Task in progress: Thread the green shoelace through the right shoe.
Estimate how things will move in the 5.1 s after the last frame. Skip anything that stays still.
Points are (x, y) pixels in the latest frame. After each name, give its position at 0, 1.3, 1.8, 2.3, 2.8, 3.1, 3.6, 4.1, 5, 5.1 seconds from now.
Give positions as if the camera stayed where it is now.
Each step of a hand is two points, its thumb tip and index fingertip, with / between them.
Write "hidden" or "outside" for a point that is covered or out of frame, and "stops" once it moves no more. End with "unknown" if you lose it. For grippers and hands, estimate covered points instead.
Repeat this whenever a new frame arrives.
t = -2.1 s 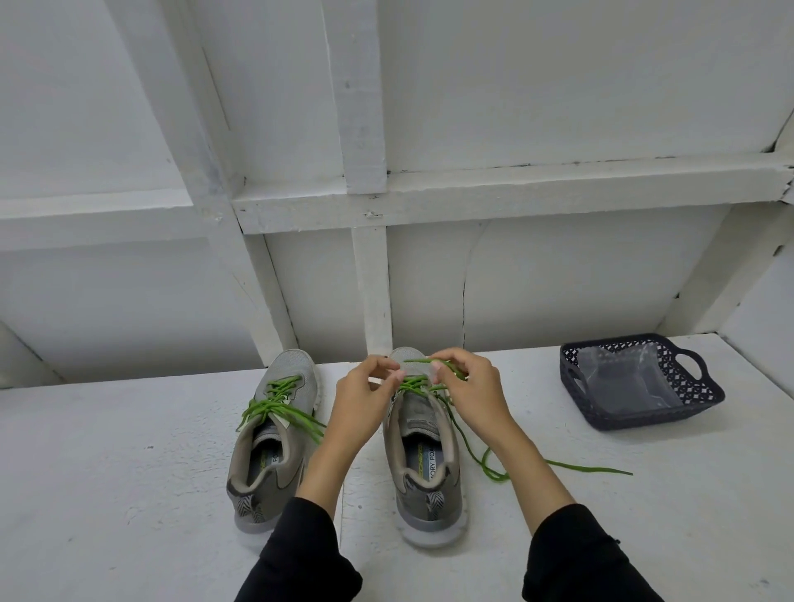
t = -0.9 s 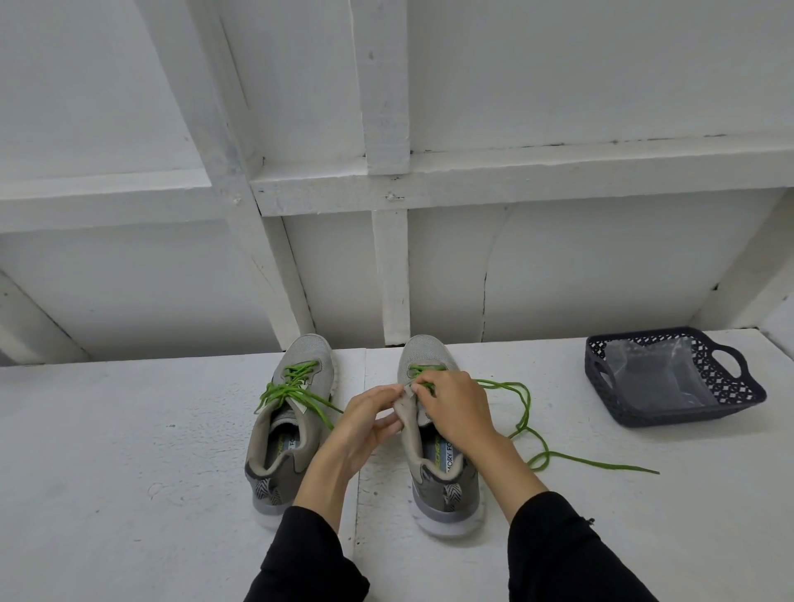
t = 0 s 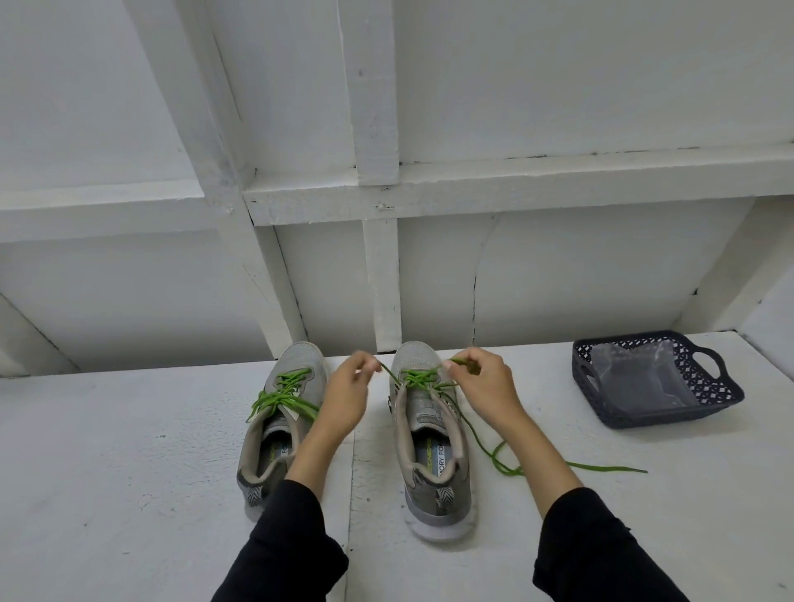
green shoelace: (424, 379) (411, 381) (425, 379) (421, 379) (423, 379) (424, 378) (442, 375) (445, 377) (437, 382) (432, 377)
gray sneaker: (429, 442) (425, 442) (432, 442) (430, 443) (432, 442) (434, 441) (460, 437) (456, 437) (447, 441) (446, 442)
left hand: (371, 360)/(378, 374) (351, 353)/(355, 366) (370, 360)/(389, 372) (365, 428)/(381, 422) (381, 407)/(388, 408) (401, 426)/(393, 404) (400, 410)/(400, 411) (439, 376)/(440, 376) (443, 381)/(445, 379) (438, 389)/(444, 381)
right hand: (444, 362)/(448, 370) (439, 393)/(437, 402) (477, 384)/(473, 396) (435, 385)/(447, 387) (454, 395)/(452, 405) (460, 395)/(456, 407) (483, 387)/(478, 399) (477, 383)/(469, 387) (460, 379)/(448, 382) (453, 383)/(447, 385)

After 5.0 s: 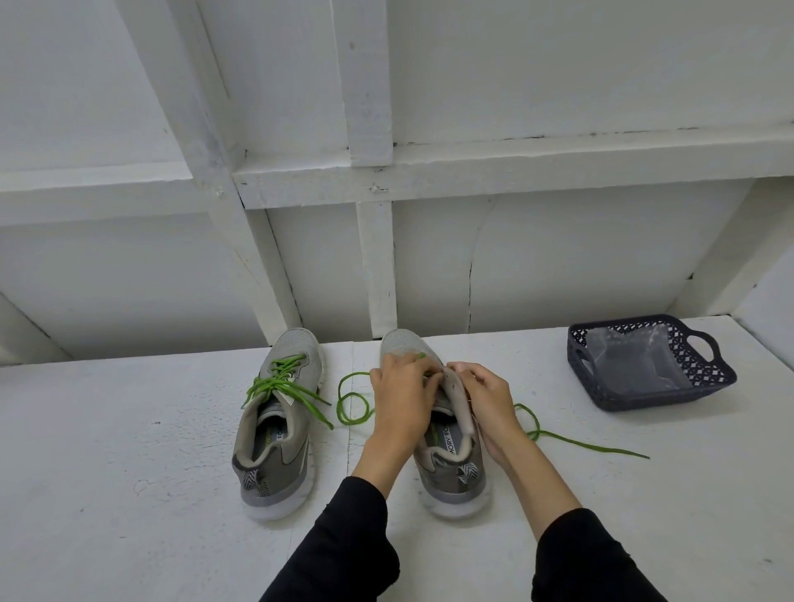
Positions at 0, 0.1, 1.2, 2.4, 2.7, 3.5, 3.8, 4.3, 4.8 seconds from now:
left hand: (439, 365)/(440, 363) (433, 373)/(439, 366) (406, 380)/(415, 366) (406, 368)/(407, 358) (400, 368)/(399, 362) (403, 369)/(400, 364) (407, 370)/(404, 363) (403, 334)/(415, 316) (360, 305)/(372, 325)
right hand: (455, 363)/(443, 367) (449, 367)/(442, 369) (469, 373)/(479, 404) (493, 397)/(502, 426) (479, 376)/(472, 364) (490, 359)/(483, 354) (475, 367)/(456, 386) (469, 341)/(450, 344) (519, 350)/(500, 357)

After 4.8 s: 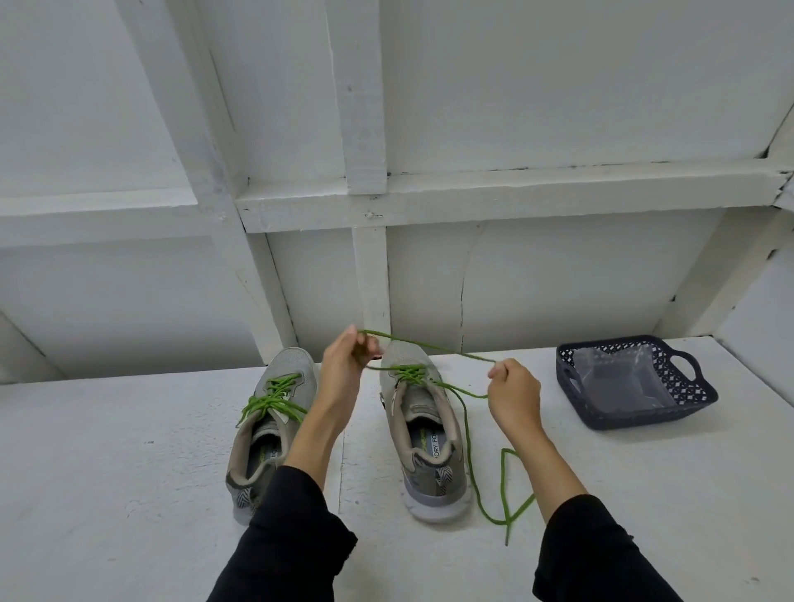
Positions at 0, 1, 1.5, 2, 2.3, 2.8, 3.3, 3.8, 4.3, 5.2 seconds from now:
left hand: (355, 325)/(366, 344) (375, 373)/(389, 378) (406, 369)/(405, 374) (384, 395)/(394, 397) (385, 393)/(396, 395) (364, 370)/(370, 376) (373, 379)/(384, 397) (385, 384)/(379, 397) (390, 381)/(385, 395) (361, 371)/(373, 389)
right hand: (509, 369)/(490, 377) (515, 356)/(498, 367) (420, 369)/(413, 366) (412, 376)/(409, 385) (402, 377)/(402, 385) (425, 375)/(418, 360) (436, 369)/(462, 359) (422, 385)/(460, 379) (444, 391)/(452, 400) (463, 390)/(459, 397)

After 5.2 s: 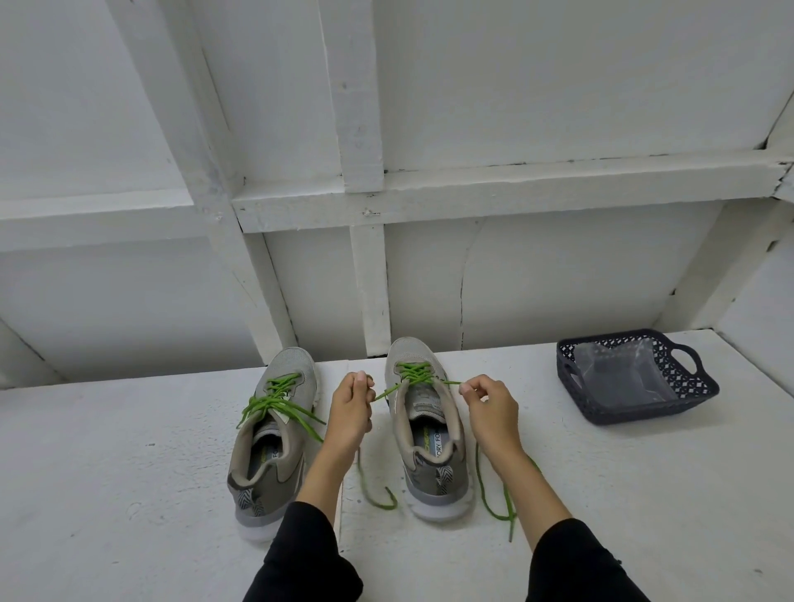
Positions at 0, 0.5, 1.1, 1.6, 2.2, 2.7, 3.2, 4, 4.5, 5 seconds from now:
left hand: (361, 370)/(373, 388) (350, 389)/(338, 380) (348, 364)/(355, 371) (420, 358)/(430, 376) (355, 352)/(368, 360) (406, 369)/(414, 366) (427, 384)/(432, 379) (439, 376)/(439, 373) (409, 401)/(403, 375) (407, 405)/(374, 401)
right hand: (464, 387)/(459, 394) (443, 371)/(436, 372) (443, 355)/(438, 365) (444, 350)/(446, 357) (461, 355)/(459, 353) (449, 367)/(457, 362) (453, 391)/(445, 388) (457, 388)/(445, 385) (501, 371)/(498, 367) (541, 366)/(540, 381)

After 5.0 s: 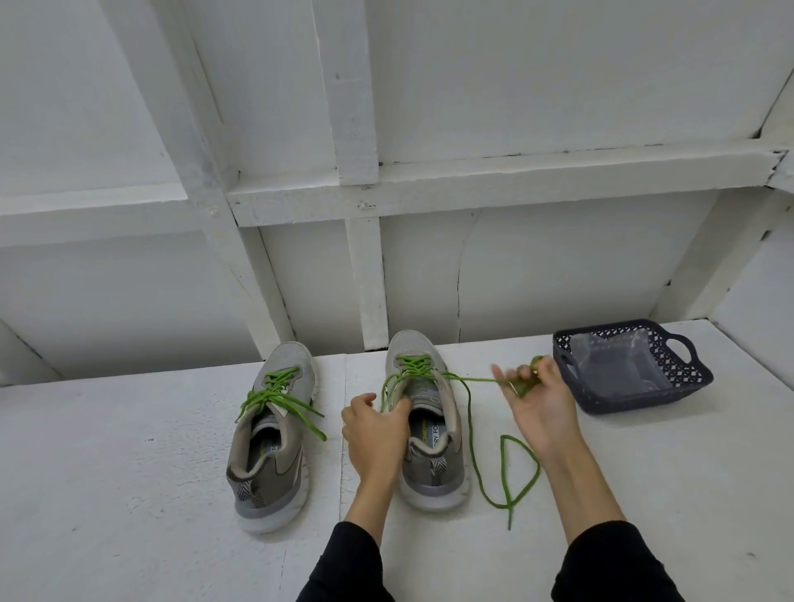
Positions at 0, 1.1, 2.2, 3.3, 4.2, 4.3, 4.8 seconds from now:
green shoelace: (428, 371) (434, 372) (423, 367) (420, 364) (419, 366) (418, 365) (411, 367)
left hand: (404, 397)/(371, 394) (410, 381)/(407, 368) (413, 384)/(413, 369) (398, 341)/(402, 361) (406, 363)/(408, 363) (407, 361)/(410, 359) (387, 387)/(396, 388)
right hand: (537, 357)/(536, 371) (476, 475)/(477, 460) (464, 330)/(452, 333) (461, 354)/(455, 327) (426, 360)/(414, 349) (428, 363)/(420, 363) (410, 377)/(408, 376)

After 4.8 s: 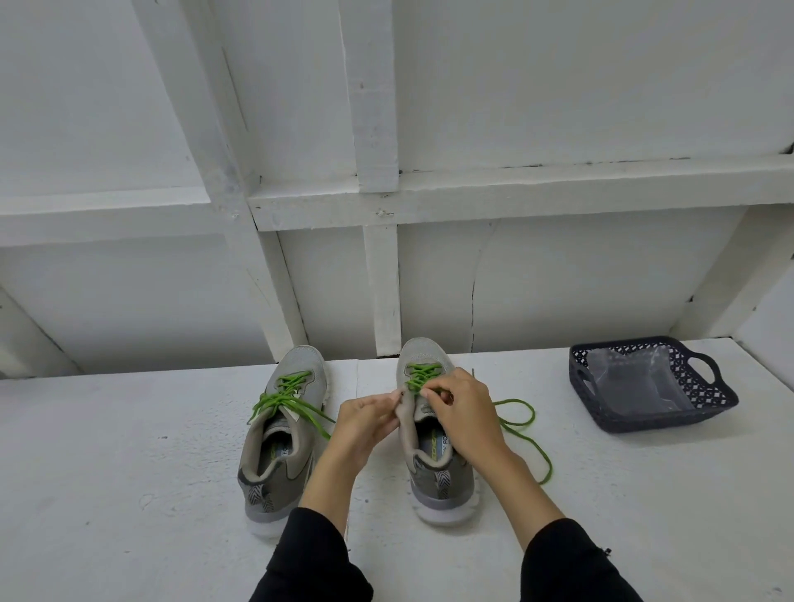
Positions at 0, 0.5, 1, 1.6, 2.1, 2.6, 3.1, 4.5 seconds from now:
left hand: (399, 396)/(409, 398) (408, 393)/(413, 395) (405, 386)/(414, 392) (356, 360)/(366, 371) (355, 355)/(361, 367) (345, 384)/(347, 393) (404, 395)/(405, 409) (350, 409)/(358, 391)
right hand: (423, 386)/(421, 385) (421, 384)/(418, 379) (418, 391)/(417, 393) (449, 385)/(451, 366) (445, 390)/(474, 386) (445, 396)/(463, 401) (465, 394)/(459, 399) (449, 393)/(451, 397)

